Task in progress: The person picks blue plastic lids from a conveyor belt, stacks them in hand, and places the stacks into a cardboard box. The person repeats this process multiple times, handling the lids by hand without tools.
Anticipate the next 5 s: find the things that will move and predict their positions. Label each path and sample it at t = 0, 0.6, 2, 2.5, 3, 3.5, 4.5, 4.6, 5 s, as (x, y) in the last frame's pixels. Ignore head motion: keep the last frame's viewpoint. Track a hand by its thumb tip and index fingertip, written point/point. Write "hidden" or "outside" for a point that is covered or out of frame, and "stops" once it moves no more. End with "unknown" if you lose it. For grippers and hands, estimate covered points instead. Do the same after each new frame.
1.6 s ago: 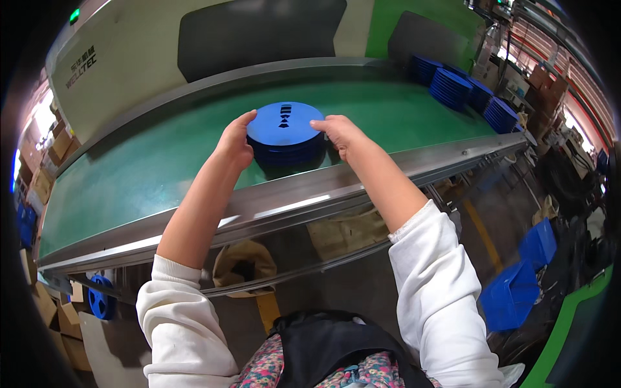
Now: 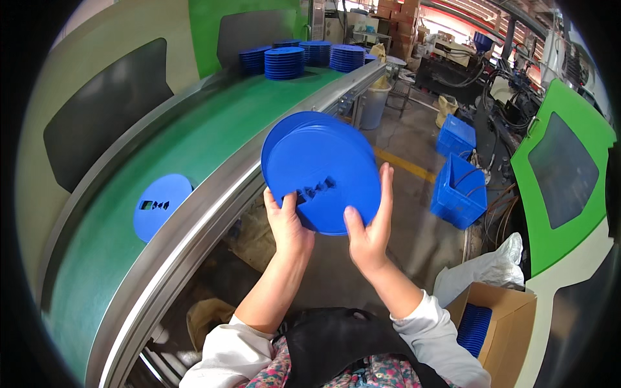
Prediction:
short stack of blue plastic lids: (321, 175) (298, 211) (472, 305) outside outside outside outside outside outside
left hand: (292, 186)/(282, 175) (304, 201)/(308, 180) (453, 308)/(454, 303) (442, 343)/(440, 340) (429, 329)/(426, 328) (433, 335)/(431, 333) (429, 338)/(427, 336) stops
right hand: (348, 213)/(379, 175) (339, 277)/(329, 235) (474, 335)/(480, 333) outside outside outside outside outside outside

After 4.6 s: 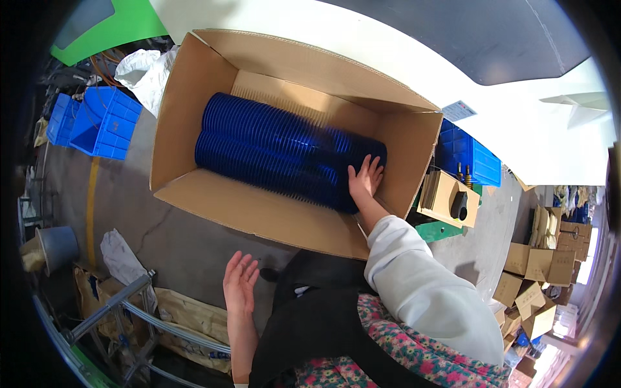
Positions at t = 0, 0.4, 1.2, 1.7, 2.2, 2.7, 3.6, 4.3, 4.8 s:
short stack of blue plastic lids: (376, 156) (366, 160) (358, 160) (371, 157) (356, 158) (374, 167) hidden hidden hidden
left hand: (237, 264)/(237, 251) (241, 258)/(241, 248) (220, 216)/(193, 218) (221, 222)/(192, 220) (218, 219)/(190, 217) (198, 215)/(174, 216) (168, 198)/(149, 183) (171, 200)/(154, 184) (164, 200)/(147, 186)
right hand: (351, 165)/(372, 153) (367, 142)/(377, 134) (362, 142)/(370, 137) (364, 120)/(370, 126) (360, 131)/(370, 135) (375, 124)/(377, 128) (268, 98)/(277, 90) (238, 105)/(251, 90) (282, 106)/(300, 90)

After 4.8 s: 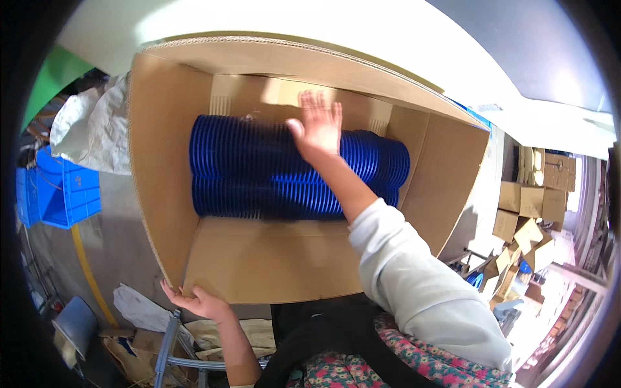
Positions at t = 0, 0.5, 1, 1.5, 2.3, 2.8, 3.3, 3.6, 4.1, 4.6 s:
left hand: (190, 285)/(162, 280) (179, 280)/(155, 274) (173, 276)/(153, 271) (240, 327)/(225, 331) outside unknown
right hand: (292, 119)/(310, 93) (363, 129)/(369, 114) (380, 133)/(385, 118) (350, 142)/(342, 131) outside outside unknown

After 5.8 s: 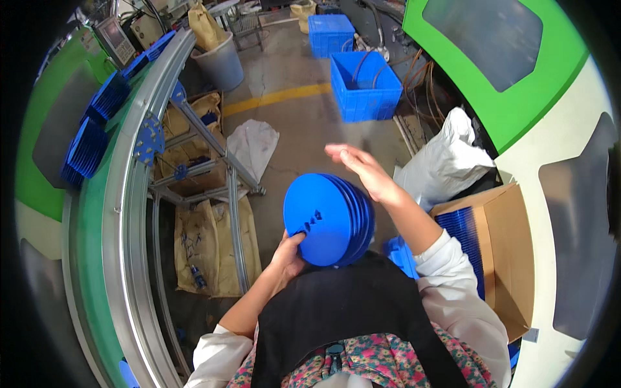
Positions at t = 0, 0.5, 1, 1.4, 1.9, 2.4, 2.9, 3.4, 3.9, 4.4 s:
tall stack of blue plastic lids: (328, 219) (257, 220) (264, 225) (262, 189) (246, 145) (229, 180) (225, 182) (240, 203) (232, 210) (230, 208)
left hand: (307, 234)/(302, 220) (250, 235)/(233, 228) (255, 242)/(243, 233) (250, 212)/(249, 200) (238, 176)/(207, 166) (226, 181)/(226, 156) (223, 184)/(215, 159) (229, 180)/(202, 170) (232, 188)/(201, 169) (220, 191)/(196, 163)
right hand: (343, 148)/(327, 148) outside outside outside (275, 161)/(303, 99) (265, 158)/(276, 102) (284, 217)/(276, 159) (293, 211)/(290, 156) (293, 237)/(274, 179) (284, 226)/(284, 161)

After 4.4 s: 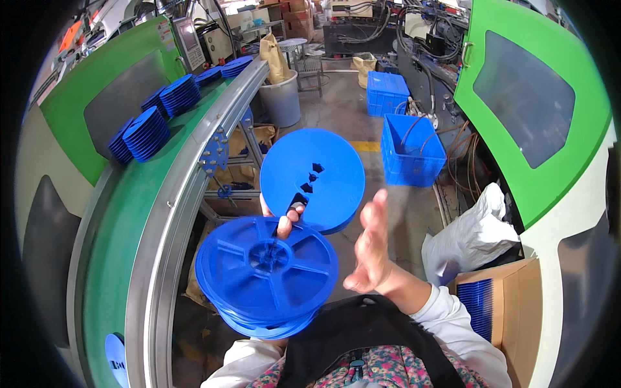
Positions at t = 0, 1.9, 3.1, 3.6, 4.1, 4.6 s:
tall stack of blue plastic lids: (287, 238) (356, 238) (478, 313) (487, 321) (497, 300) (490, 302)
left hand: (285, 220)/(265, 189) (339, 224)/(355, 222) (485, 298)/(481, 283) (482, 289)/(480, 303) (491, 282)/(495, 294) (475, 283)/(477, 303)
right hand: (344, 262)/(364, 210) (392, 267)/(416, 245) (494, 339)/(483, 328) (509, 339)/(504, 341) (518, 289)/(515, 297) (512, 274)/(510, 282)

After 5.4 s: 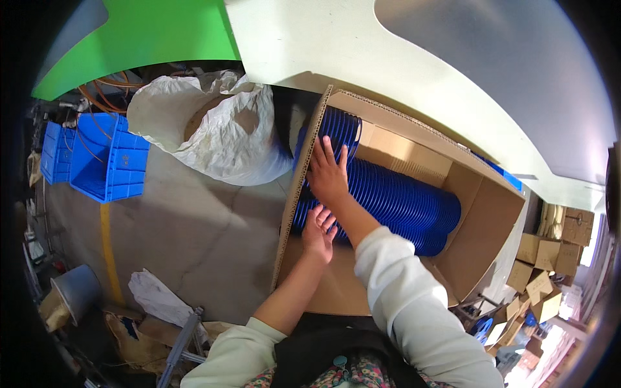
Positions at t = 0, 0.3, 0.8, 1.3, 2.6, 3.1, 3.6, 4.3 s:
left hand: (310, 208)/(323, 203) (323, 229)/(333, 226) unknown
right hand: (307, 175)/(309, 144) (326, 206)/(326, 179) (340, 252)/(334, 236) (263, 373)/(241, 384) unknown

